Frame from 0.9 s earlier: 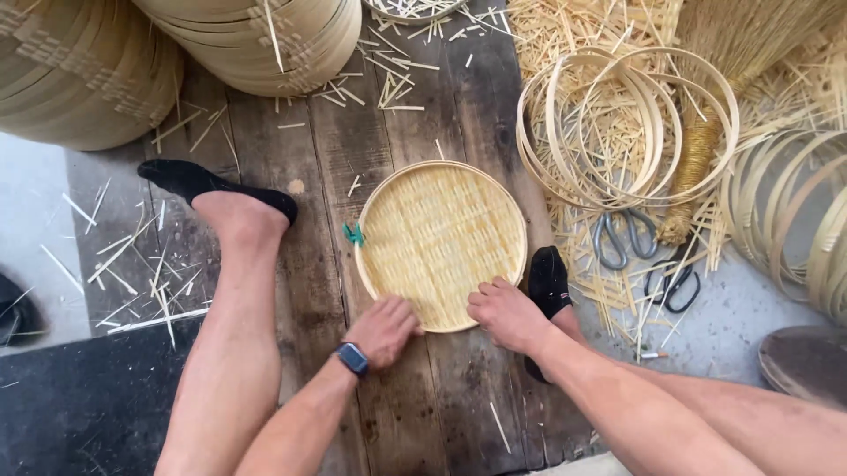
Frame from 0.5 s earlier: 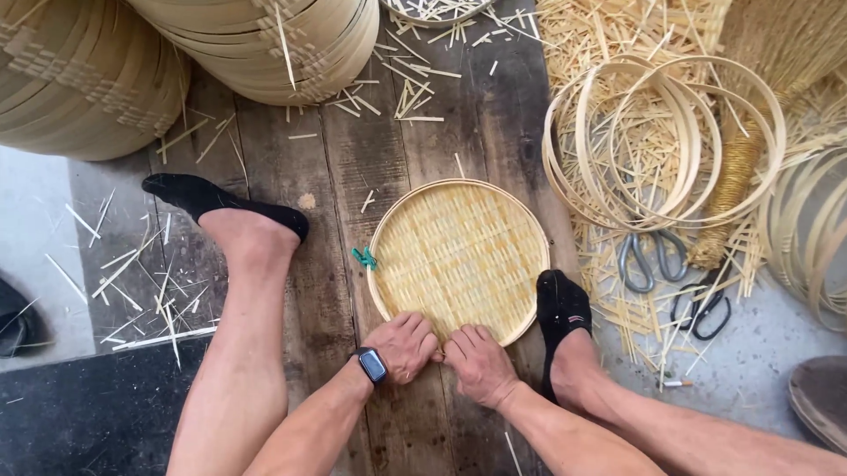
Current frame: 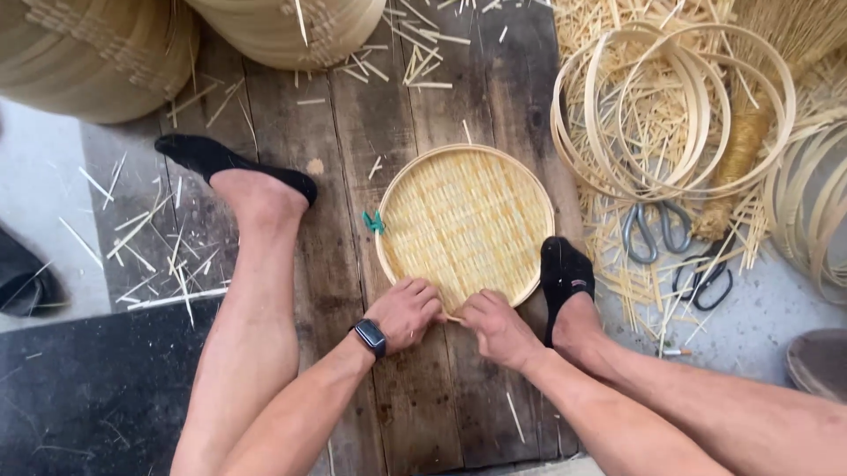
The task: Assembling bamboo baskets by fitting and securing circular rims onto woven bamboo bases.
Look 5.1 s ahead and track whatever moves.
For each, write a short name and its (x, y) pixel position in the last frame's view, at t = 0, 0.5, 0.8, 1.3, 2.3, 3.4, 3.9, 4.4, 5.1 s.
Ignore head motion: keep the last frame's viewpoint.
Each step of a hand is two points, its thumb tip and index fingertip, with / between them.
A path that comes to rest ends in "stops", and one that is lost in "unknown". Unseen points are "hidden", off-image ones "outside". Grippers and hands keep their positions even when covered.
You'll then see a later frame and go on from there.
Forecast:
left hand: (435, 324)/(433, 314) (435, 311)/(435, 306) (429, 311)/(434, 307) (414, 306)/(415, 294) (443, 316)/(443, 315) (444, 323)/(445, 307) (442, 312)/(425, 296) (410, 290)/(399, 310) (433, 313)/(424, 327)
right hand: (474, 333)/(459, 324) (469, 315)/(462, 311) (467, 310)/(457, 305) (468, 327)/(477, 323) (473, 321)/(469, 319) (468, 328)/(471, 316) (474, 335)/(483, 304) (443, 322)/(470, 307) (475, 330)/(498, 307)

